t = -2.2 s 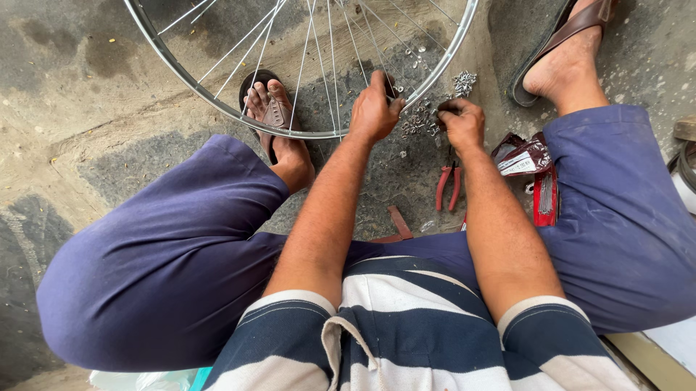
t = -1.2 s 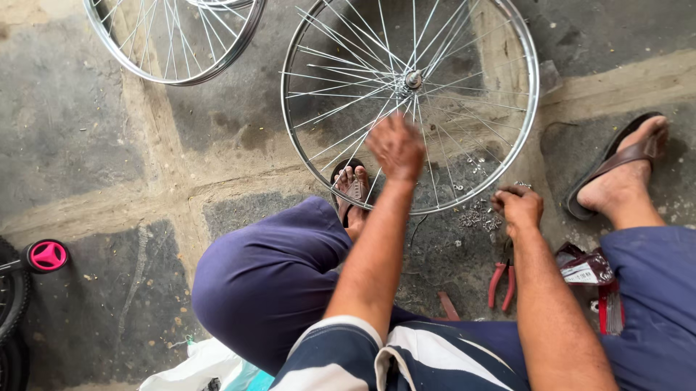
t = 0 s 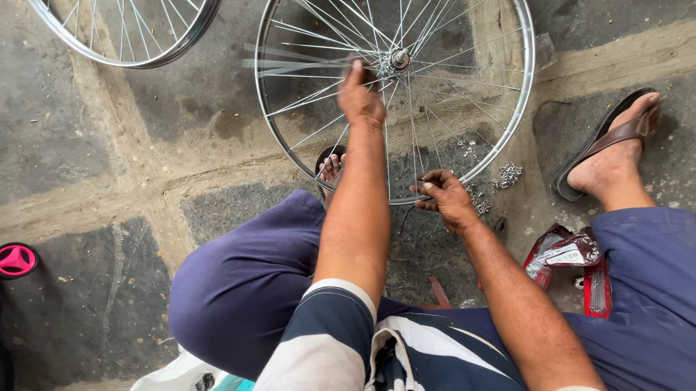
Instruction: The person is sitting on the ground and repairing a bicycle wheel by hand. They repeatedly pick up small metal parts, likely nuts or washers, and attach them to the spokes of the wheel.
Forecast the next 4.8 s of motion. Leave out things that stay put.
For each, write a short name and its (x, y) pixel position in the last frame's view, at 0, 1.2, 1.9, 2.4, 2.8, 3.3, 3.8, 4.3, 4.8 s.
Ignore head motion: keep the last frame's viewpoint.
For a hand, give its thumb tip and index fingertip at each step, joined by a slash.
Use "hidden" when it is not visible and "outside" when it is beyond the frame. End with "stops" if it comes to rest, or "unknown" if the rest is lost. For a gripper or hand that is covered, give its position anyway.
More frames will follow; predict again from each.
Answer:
silver spoked bicycle wheel: (396, 74) (393, 112) (376, 119) (379, 119) (377, 119) (382, 116) (383, 115) (386, 111) (379, 108)
left hand: (354, 61)/(353, 58) (442, 169)/(432, 167) (449, 161)/(439, 162) (451, 171)/(440, 160) (451, 171)/(437, 154) stops
right hand: (425, 184)/(425, 178) (448, 199)/(447, 193) (453, 182)/(467, 183) (459, 180)/(461, 176) (493, 187)/(496, 183) (481, 195)/(479, 192) (482, 181)/(479, 186) (477, 182)/(475, 190) (500, 173)/(502, 169)

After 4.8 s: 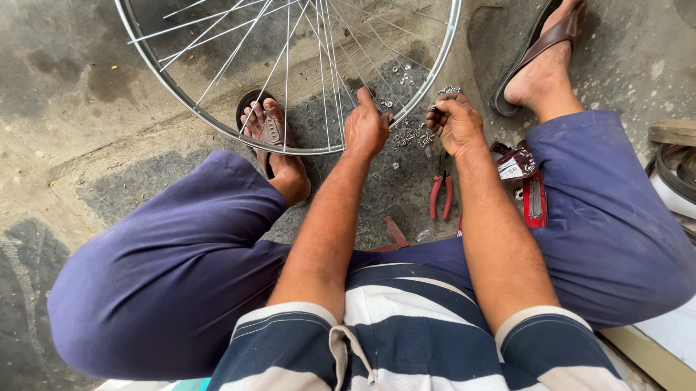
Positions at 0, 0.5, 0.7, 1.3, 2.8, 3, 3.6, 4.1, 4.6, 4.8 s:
silver spoked bicycle wheel: (290, 49) (294, 51) (296, 54) (318, 61) (295, 69) (296, 68) (298, 73) (303, 75) (298, 72) (299, 69)
left hand: (388, 117)/(367, 96) (389, 119)/(371, 94) (389, 118)/(369, 96) (337, 121)/(333, 94) (384, 106)/(374, 101) (386, 112)/(376, 101) (389, 120)/(372, 101) stops
right hand: (440, 105)/(441, 100) (433, 111)/(434, 108) (424, 117)/(425, 112) (417, 112)/(415, 104) (394, 130)/(404, 128) (391, 128)/(403, 125) (421, 131)/(423, 124) (403, 143)/(402, 143) (413, 133)/(410, 128) (428, 129)/(428, 122)

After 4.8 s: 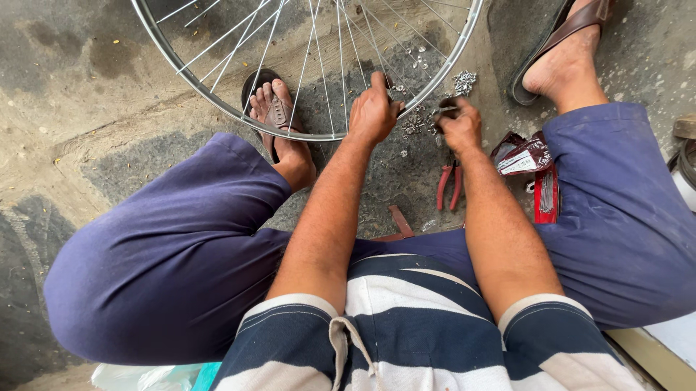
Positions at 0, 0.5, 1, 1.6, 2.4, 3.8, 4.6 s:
silver spoked bicycle wheel: (309, 45) (308, 37) outside (322, 7) (322, 7) outside outside
left hand: (399, 105)/(383, 84) (397, 110)/(381, 88) (391, 81)/(382, 78) (429, 93)/(431, 85) (417, 92)/(418, 87) outside (299, 10)/(283, 30)
right hand: (439, 117)/(439, 109) (456, 100)/(458, 103) (454, 80)/(455, 81) (439, 87)/(439, 88) (426, 97)/(435, 89) (380, 112)/(383, 107) (366, 126)/(368, 123)

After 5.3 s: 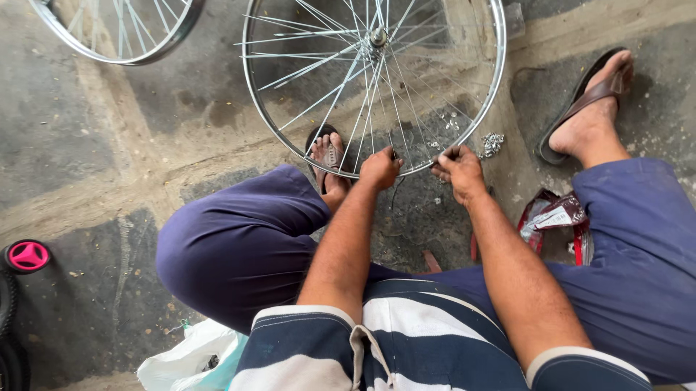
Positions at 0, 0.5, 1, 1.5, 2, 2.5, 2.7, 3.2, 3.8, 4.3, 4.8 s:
silver spoked bicycle wheel: (375, 56) (346, 85) (348, 94) (351, 92) (352, 91) (352, 101) (354, 102) (357, 100) (355, 102) (359, 100) (353, 75)
left hand: (400, 158)/(391, 154) (432, 133)/(424, 133) (430, 136)/(422, 136) (431, 138)/(422, 137) (430, 139)/(422, 138) (436, 142)/(421, 130) (437, 141)/(422, 129) (436, 145)/(420, 133) (435, 143)/(420, 131) (421, 144)/(418, 144) (429, 150)/(435, 142)
right hand: (442, 157)/(445, 154) (439, 162)/(444, 154) (438, 157)/(453, 150) (439, 157)/(453, 153) (435, 153)/(444, 150) (439, 154)/(445, 147) (460, 156)/(463, 150) (448, 169)/(450, 166) (454, 166)/(458, 167) (454, 170)/(456, 169) (437, 158)/(438, 157)

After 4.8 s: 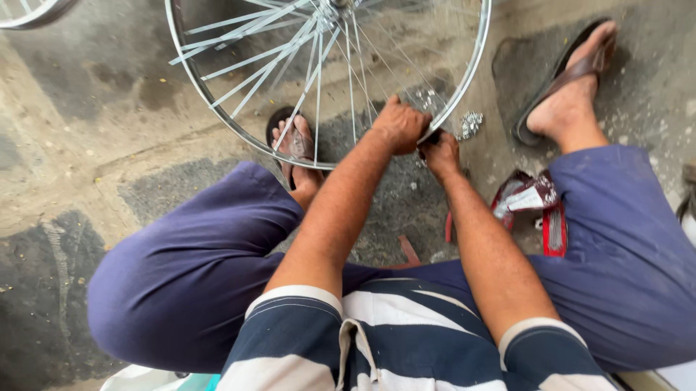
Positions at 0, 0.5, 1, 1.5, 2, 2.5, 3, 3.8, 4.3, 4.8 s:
silver spoked bicycle wheel: (331, 50) (337, 26) (362, 52) (362, 52) (362, 52) (356, 73) (349, 86) (328, 92) (331, 62) (329, 24)
small metal spoke nipple: hidden hidden hidden (444, 137) (438, 142) (435, 152) (424, 163) hidden hidden hidden
left hand: (414, 134)/(421, 125) (421, 135)/(422, 129) (444, 119)/(442, 124) (434, 136)/(438, 130) (434, 141)/(437, 135) (409, 139)/(386, 123) (402, 133)/(395, 127) (413, 127)/(403, 118) (416, 133)/(400, 119) (417, 138)/(403, 122)
right hand: (421, 141)/(422, 139) (426, 143)/(428, 141) (458, 141)/(461, 140) (455, 143)/(452, 136) (443, 145)/(442, 142) (439, 156)/(437, 152) (431, 167)/(427, 160) (415, 145)/(430, 146) (415, 146)/(418, 137) (417, 147)/(420, 142)

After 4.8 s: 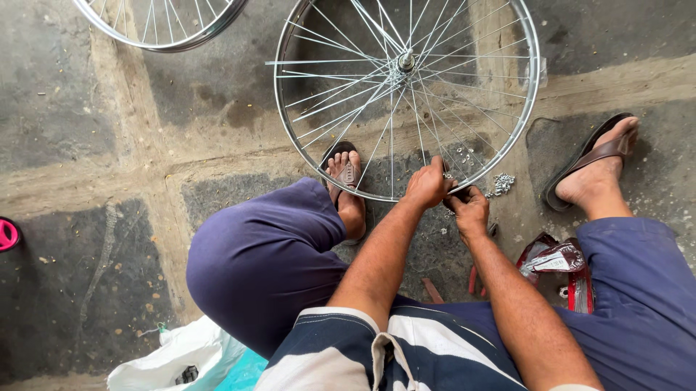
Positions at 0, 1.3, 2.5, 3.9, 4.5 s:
silver spoked bicycle wheel: (406, 74) (410, 89) (410, 82) (398, 90) (397, 126)
left hand: (451, 184)/(440, 168) (453, 184)/(443, 168) (400, 114)/(396, 117) (398, 157)/(386, 153) (433, 177)/(424, 169)
right hand: (450, 192)/(453, 188) (451, 195)/(454, 189) (459, 180)/(463, 188) (444, 179)/(460, 173) (464, 176)/(472, 170)

